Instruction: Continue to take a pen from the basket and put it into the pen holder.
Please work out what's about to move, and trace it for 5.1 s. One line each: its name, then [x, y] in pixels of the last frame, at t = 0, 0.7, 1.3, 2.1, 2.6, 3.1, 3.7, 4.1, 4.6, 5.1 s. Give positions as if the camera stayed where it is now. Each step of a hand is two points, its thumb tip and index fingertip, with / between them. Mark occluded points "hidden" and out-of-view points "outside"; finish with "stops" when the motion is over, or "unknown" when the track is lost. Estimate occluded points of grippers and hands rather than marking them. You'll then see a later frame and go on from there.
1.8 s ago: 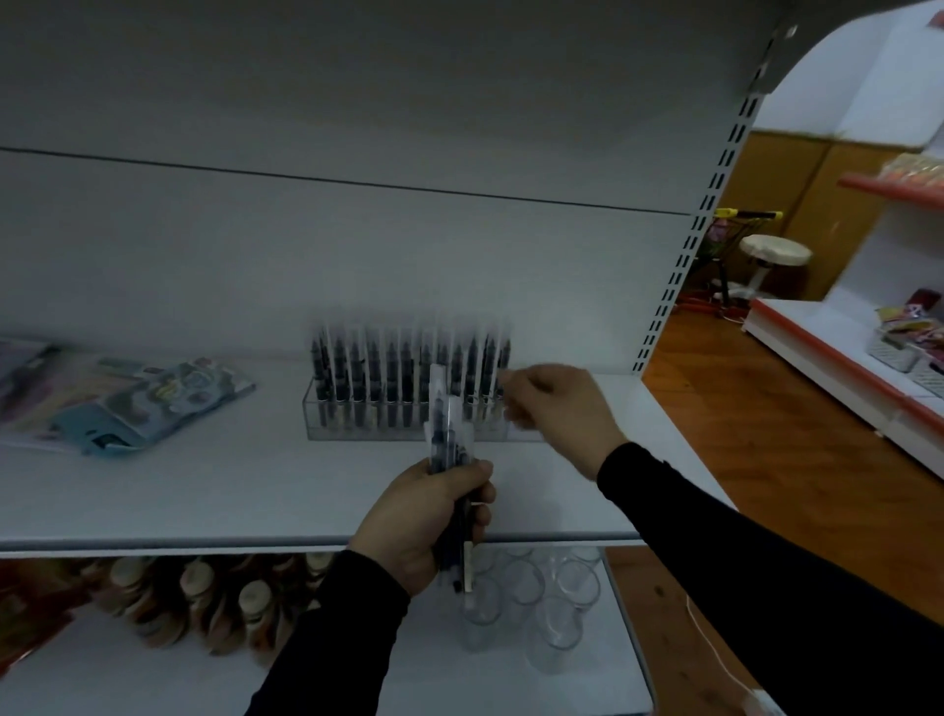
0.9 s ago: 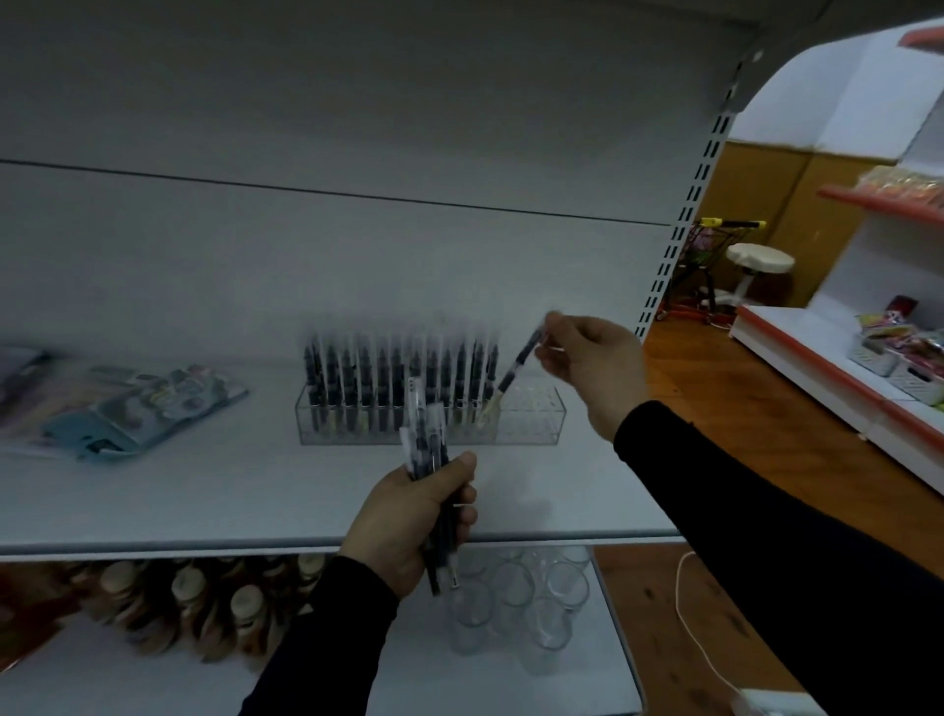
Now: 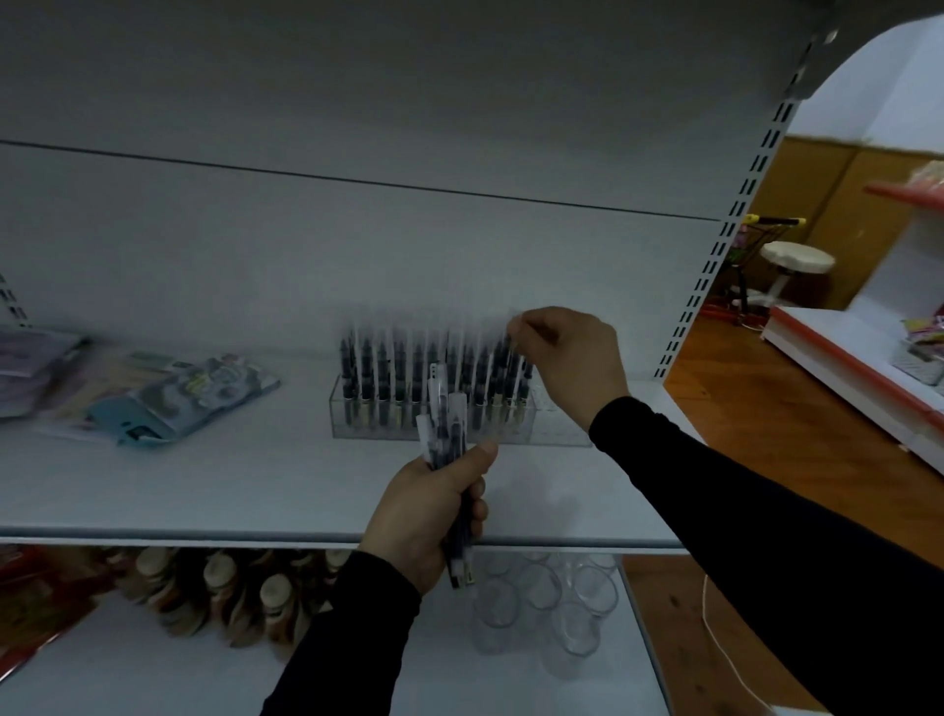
bunch of black pens: [450, 472] [455, 472] [496, 503] [459, 492] [451, 485] [477, 490] [475, 496] [460, 490] [457, 486] [474, 486]
black pen with clear cap: hidden hidden [512, 452] [532, 357] [515, 382] hidden hidden hidden hidden hidden
black pen with clear cap: hidden hidden hidden hidden hidden hidden [540, 430] [562, 352] [531, 379] hidden
left hand: [496, 440]/[482, 463] [502, 444]/[488, 468] [544, 491]/[520, 519] [489, 457]/[488, 478] [480, 448]/[482, 465] [504, 448]/[518, 467] [498, 452]/[518, 470] [482, 457]/[494, 462] [479, 452]/[488, 454] [501, 454]/[520, 457]
right hand: [519, 319]/[517, 325] [521, 347]/[517, 364] [525, 391]/[527, 419] [554, 301]/[545, 311] [527, 340]/[521, 351] [517, 396]/[511, 432] [566, 364]/[554, 386] [591, 310]/[585, 315] [548, 341]/[542, 346] [548, 365]/[543, 378]

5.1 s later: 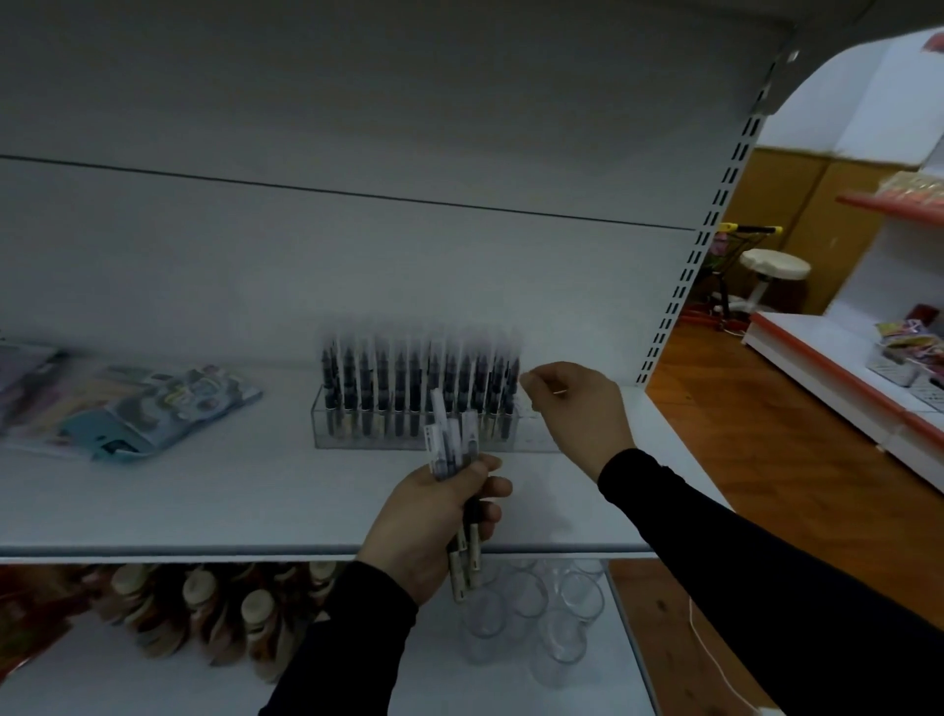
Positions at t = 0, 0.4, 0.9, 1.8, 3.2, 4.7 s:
bunch of black pens: [456, 495] [485, 502] [470, 491] [458, 486] [464, 487] [470, 496]
black pen with clear cap: hidden [505, 498] [566, 403] [534, 349] [522, 376] [521, 377]
left hand: [483, 462]/[502, 464] [522, 476]/[536, 474] [495, 459]/[516, 466] [481, 457]/[499, 467] [490, 465]/[510, 471] [505, 473]/[502, 487]
right hand: [529, 372]/[524, 385] [502, 441]/[509, 472] [582, 353]/[574, 365] [544, 313]/[540, 318] [533, 340]/[528, 345] [599, 317]/[590, 324]

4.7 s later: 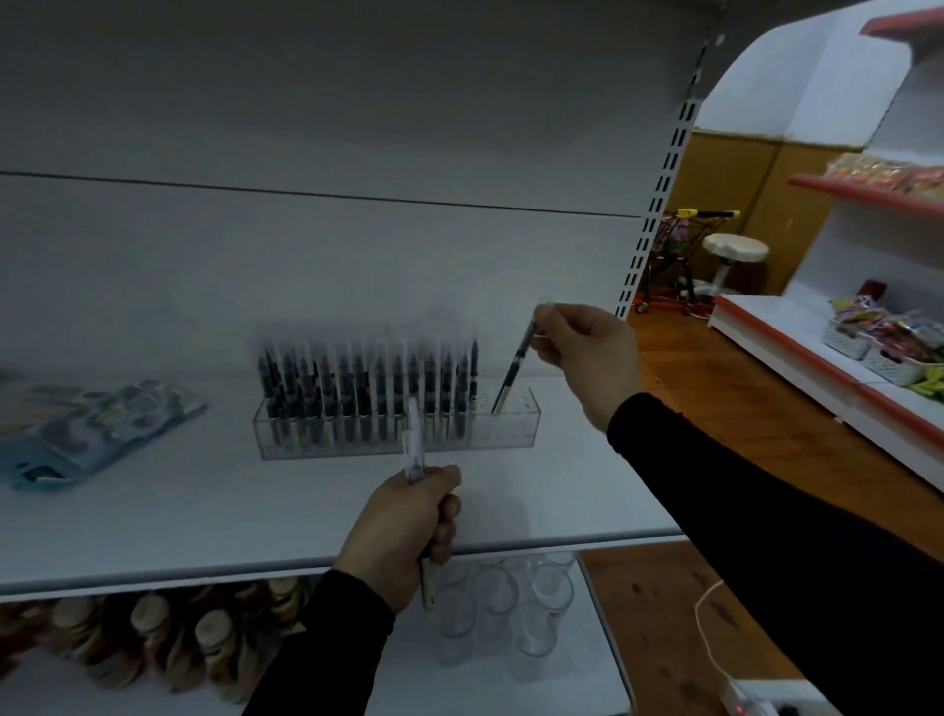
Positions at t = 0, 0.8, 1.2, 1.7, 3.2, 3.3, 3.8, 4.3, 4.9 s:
bunch of black pens: [419, 499] [439, 485] [446, 479] [465, 502] hidden hidden hidden hidden hidden
black pen with clear cap: [518, 360] [492, 366] stops
black pen with clear cap: hidden hidden hidden [479, 456] [507, 363] [506, 363] [506, 362] [504, 373] [504, 373]
black pen with clear cap: hidden hidden hidden hidden [448, 484] [448, 484] [449, 484] [450, 485] [488, 511]
left hand: [456, 473]/[451, 488] [456, 483]/[470, 463] [463, 474]/[474, 459] [493, 483]/[497, 462] [459, 467]/[467, 461] [458, 466]/[466, 460] [460, 467]/[467, 461] [460, 467]/[467, 461] [517, 497]/[509, 494]
right hand: [544, 309]/[535, 316] [500, 328]/[496, 339] [501, 346]/[500, 360] [483, 406]/[478, 422] [514, 325]/[510, 338] [512, 324]/[509, 340] [514, 324]/[517, 347] [511, 347]/[511, 363] [489, 445]/[493, 470]

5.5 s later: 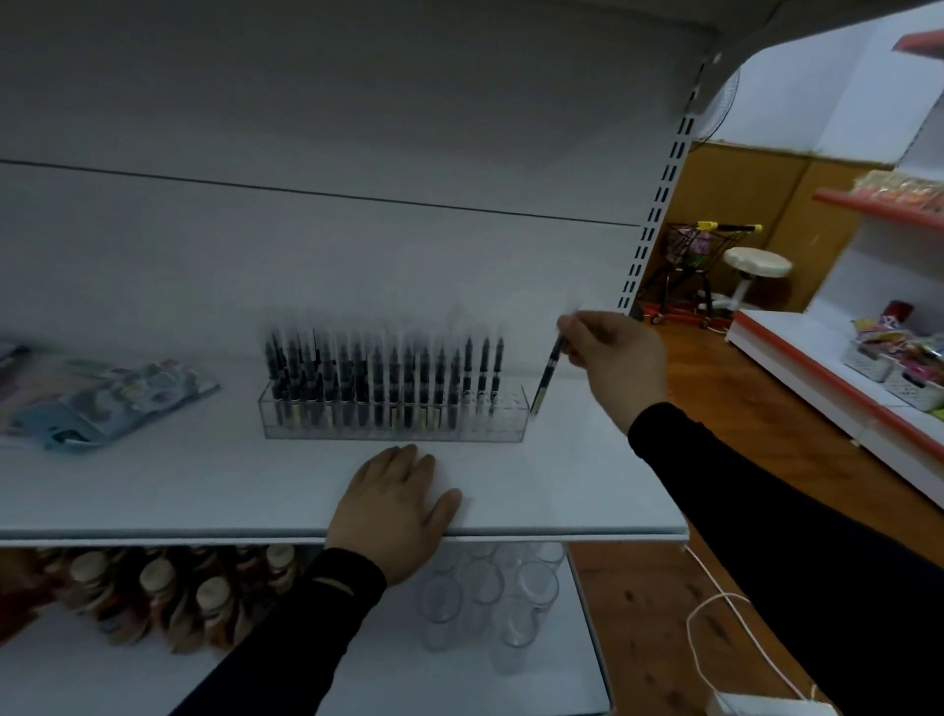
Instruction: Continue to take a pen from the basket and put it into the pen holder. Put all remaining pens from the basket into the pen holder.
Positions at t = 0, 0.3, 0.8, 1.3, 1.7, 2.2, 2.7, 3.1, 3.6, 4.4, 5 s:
black pen with clear cap: [552, 362] [532, 339] [515, 361] [511, 370] stops
left hand: [451, 481]/[415, 493] [445, 502]/[412, 491] [446, 496]/[414, 483] [446, 499]/[415, 484] [457, 494]/[425, 463] [445, 556]/[422, 510] outside outside outside outside outside
right hand: [564, 317]/[560, 326] [546, 301]/[544, 306] [521, 327]/[520, 333] [517, 337]/[519, 342] [527, 341]/[530, 350] [526, 517]/[526, 483] outside/[465, 715] outside outside outside outside

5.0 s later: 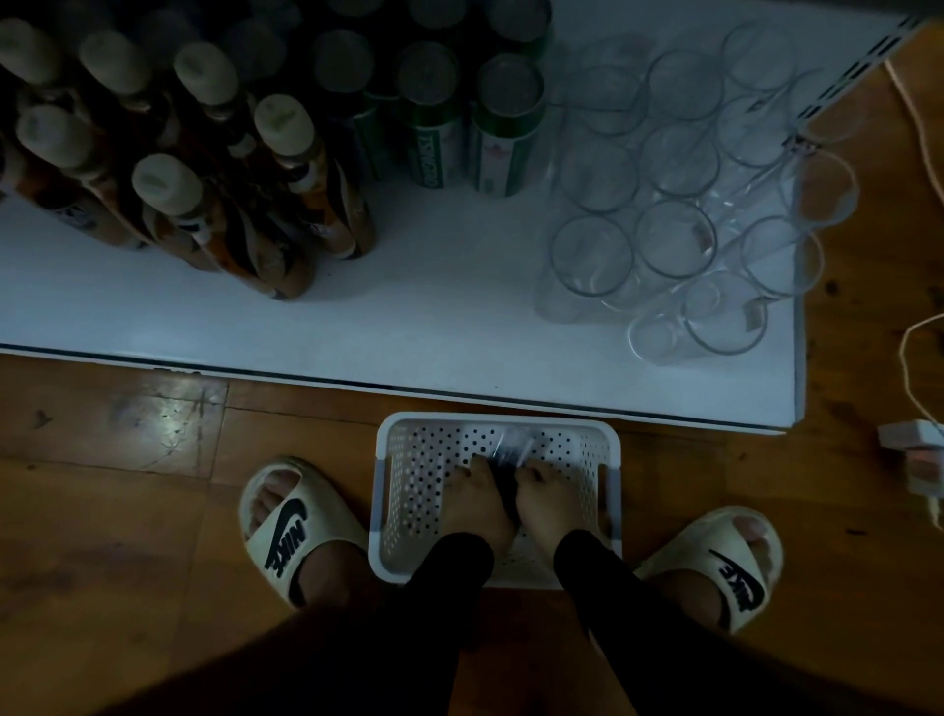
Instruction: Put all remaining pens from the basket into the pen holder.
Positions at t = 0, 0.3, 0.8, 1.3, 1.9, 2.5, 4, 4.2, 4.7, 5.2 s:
bunch of black pens: [506, 475] [510, 476] [504, 492] [580, 684] hidden hidden hidden hidden hidden hidden
left hand: [506, 504]/[489, 475] [509, 502]/[491, 477] [528, 521]/[530, 496] [645, 670]/[691, 590] unknown
right hand: [521, 468]/[503, 479] [525, 480]/[511, 494] [555, 470]/[531, 471] [723, 550]/[610, 552] unknown

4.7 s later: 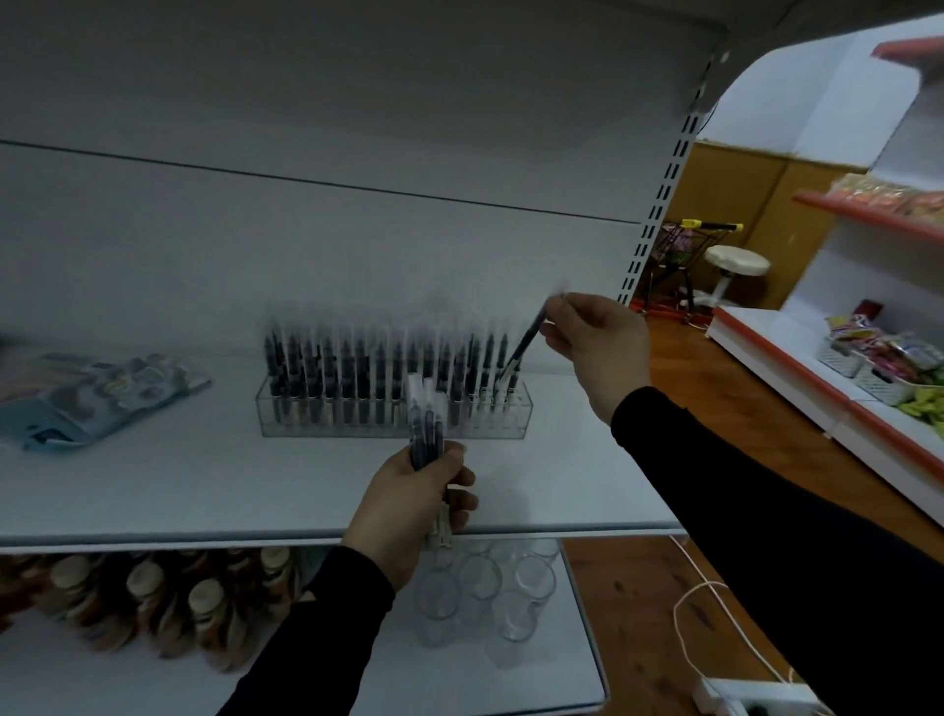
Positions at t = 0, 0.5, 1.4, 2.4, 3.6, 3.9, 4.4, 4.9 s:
bunch of black pens: [431, 458] [426, 454] [427, 453] [441, 459] [429, 454] [436, 452] [466, 466] [435, 459]
black pen with clear cap: [528, 338] [501, 351] [489, 377] hidden hidden hidden hidden hidden
black pen with clear cap: hidden hidden hidden [521, 393] [504, 371] hidden hidden hidden
black pen with clear cap: hidden hidden hidden hidden hidden hidden [491, 470] [534, 390]
left hand: [457, 447]/[465, 451] [447, 438]/[455, 442] [447, 445]/[458, 447] [464, 450]/[473, 448] [455, 441]/[458, 442] [455, 449]/[468, 447] [494, 464]/[503, 456] [462, 448]/[476, 450]
right hand: [553, 303]/[550, 305] [518, 318]/[518, 319] [500, 345]/[500, 365] [549, 350]/[538, 356] [513, 340]/[511, 349] [519, 353]/[517, 371] [494, 421]/[497, 449] [557, 345]/[547, 353]

